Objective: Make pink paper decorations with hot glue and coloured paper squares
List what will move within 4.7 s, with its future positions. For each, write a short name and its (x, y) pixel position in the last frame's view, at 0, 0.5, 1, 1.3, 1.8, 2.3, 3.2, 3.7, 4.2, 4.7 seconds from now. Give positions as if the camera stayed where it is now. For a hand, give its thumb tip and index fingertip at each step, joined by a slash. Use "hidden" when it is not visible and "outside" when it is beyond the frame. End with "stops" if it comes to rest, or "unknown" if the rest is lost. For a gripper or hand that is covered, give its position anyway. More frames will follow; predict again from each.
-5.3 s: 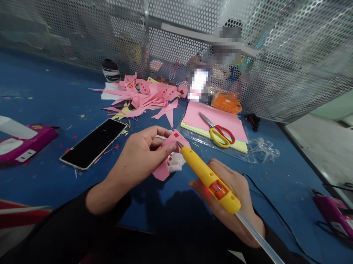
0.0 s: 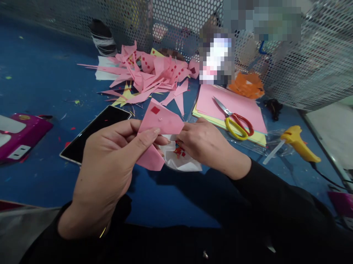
right hand: (182, 140)/(184, 147) (188, 139)/(185, 142) (189, 140)/(187, 135) (189, 138)/(187, 134) (184, 138)/(186, 132) (188, 131)/(189, 127) (190, 134)/(184, 133) (191, 145)/(187, 150) (193, 142)/(188, 149) (186, 150)/(189, 156)

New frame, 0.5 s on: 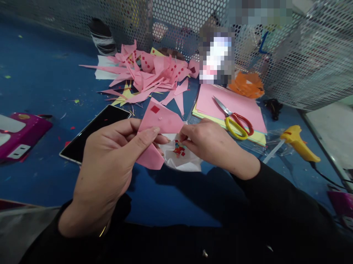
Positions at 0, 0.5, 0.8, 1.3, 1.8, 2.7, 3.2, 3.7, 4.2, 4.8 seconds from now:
left hand: (159, 125)/(164, 131) (160, 125)/(163, 131) (159, 124)/(164, 130) (160, 125)/(163, 131) (159, 124)/(161, 132) (158, 125)/(162, 132) (159, 127)/(163, 136) (158, 128)/(161, 137) (160, 128)/(163, 133) (160, 129)/(161, 138)
right hand: (188, 139)/(184, 141) (188, 140)/(187, 134) (189, 138)/(187, 133) (184, 137)/(185, 131) (188, 131)/(188, 127) (190, 134)/(183, 132) (190, 144)/(187, 149) (192, 141)/(187, 148) (186, 149)/(189, 156) (185, 147)/(186, 152)

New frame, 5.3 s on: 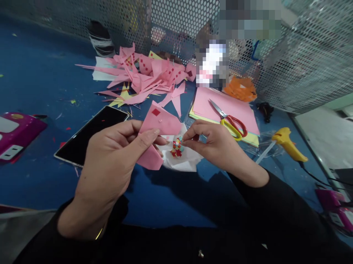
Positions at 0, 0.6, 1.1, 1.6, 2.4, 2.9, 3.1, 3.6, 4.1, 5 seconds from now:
folded pink paper with red diamond: (156, 133) (188, 145) (187, 138) (183, 143) (192, 149) (194, 158) (193, 157) (192, 156) (191, 155) (196, 151)
small pale paper square: (182, 143) (211, 147) (206, 142) (205, 142) (209, 142) hidden hidden hidden hidden hidden
left hand: (159, 127)/(163, 134) (197, 140)/(193, 149) (194, 134)/(190, 141) (189, 139)/(186, 148) (199, 149)/(197, 150) (205, 155)/(203, 157) (203, 153)/(202, 154) (204, 151)/(204, 154) (203, 151)/(203, 153) (200, 155)/(204, 156)
right hand: (185, 141)/(183, 144) (214, 147)/(213, 150) (210, 141)/(208, 144) (207, 143)/(205, 147) (212, 143)/(210, 146) (211, 152)/(203, 158) (210, 153)/(201, 160) (209, 156)/(199, 160) (208, 158)/(200, 159) (212, 150)/(215, 156)

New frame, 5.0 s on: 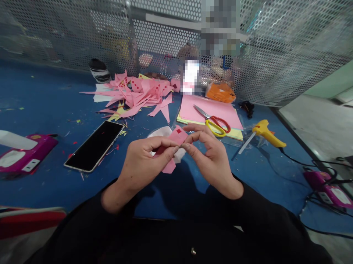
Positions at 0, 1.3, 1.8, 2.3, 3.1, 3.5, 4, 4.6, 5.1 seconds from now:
folded pink paper with red diamond: (173, 145) (170, 151) (170, 152) (168, 149) (166, 154) (166, 152) (168, 149) (170, 145) (170, 146)
small pale paper square: hidden hidden hidden hidden hidden hidden (175, 143) (182, 136) (180, 139)
left hand: (177, 148)/(180, 148) (182, 142)/(180, 147) (182, 142)/(179, 148) (177, 141)/(176, 146) (178, 143)/(176, 152) (177, 141)/(176, 151) (174, 135)/(178, 150) (152, 122)/(154, 128) (142, 116)/(138, 145)
right hand: (185, 142)/(187, 147) (181, 142)/(184, 146) (181, 143)/(183, 147) (182, 143)/(186, 134) (179, 150)/(182, 138) (180, 149)/(183, 137) (182, 146)/(186, 135) (188, 140)/(193, 131) (186, 142)/(191, 132)

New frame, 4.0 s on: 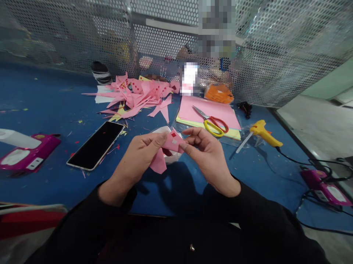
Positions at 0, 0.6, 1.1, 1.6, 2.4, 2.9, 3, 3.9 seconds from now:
yellow hot glue gun: (265, 133) (265, 133) (265, 133) (265, 133) (263, 131) (279, 113) (248, 120) (202, 165)
folded pink paper with red diamond: (167, 147) (169, 143) (168, 144) (165, 144) (163, 146) (162, 144) (160, 144) (158, 138)
small pale paper square: (173, 142) (181, 135) (179, 137) (172, 137) (169, 136) (167, 133) (165, 133) (163, 130)
left hand: (172, 133)/(177, 148) (151, 122)/(154, 127) (142, 116)/(138, 142) (175, 141)/(174, 147) (171, 139)/(170, 148) (170, 136)/(170, 145) (169, 134)/(168, 145) (166, 132)/(166, 141)
right hand: (180, 145)/(184, 134) (186, 139)/(190, 130) (184, 140)/(189, 131) (203, 131)/(205, 121) (260, 136)/(259, 133) (261, 119)/(261, 116) (230, 125)/(225, 123) (192, 162)/(192, 164)

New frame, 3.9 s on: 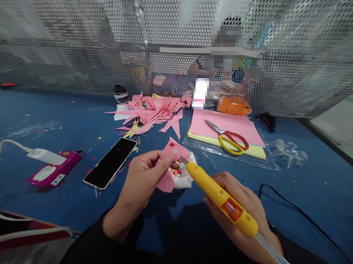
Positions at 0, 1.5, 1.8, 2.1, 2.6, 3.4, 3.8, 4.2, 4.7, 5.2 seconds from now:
yellow hot glue gun: (222, 198) (221, 198) (221, 198) (222, 196) (233, 188) (300, 148) (262, 147) stops
folded pink paper with red diamond: (170, 161) (171, 162) (171, 162) (170, 160) (171, 163) (162, 157) (153, 159) (156, 163) stops
small pale paper square: (175, 152) (176, 152) (176, 152) (175, 152) (177, 153) (165, 147) (156, 149) (160, 154) stops
left hand: (178, 155)/(177, 164) (178, 156)/(180, 164) (178, 156)/(179, 165) (177, 155)/(178, 164) (177, 158)/(177, 169) (167, 152)/(166, 158) (158, 151)/(162, 156) (160, 156)/(164, 157) (160, 156)/(163, 157) (160, 155)/(161, 163)
right hand: (208, 194)/(208, 195) (207, 192)/(212, 201) (207, 192)/(212, 201) (209, 193)/(213, 202) (215, 186)/(216, 188) (293, 148)/(295, 148) (289, 146)/(305, 142) (196, 163)/(192, 160) (190, 170)/(186, 173) (189, 171)/(185, 177)

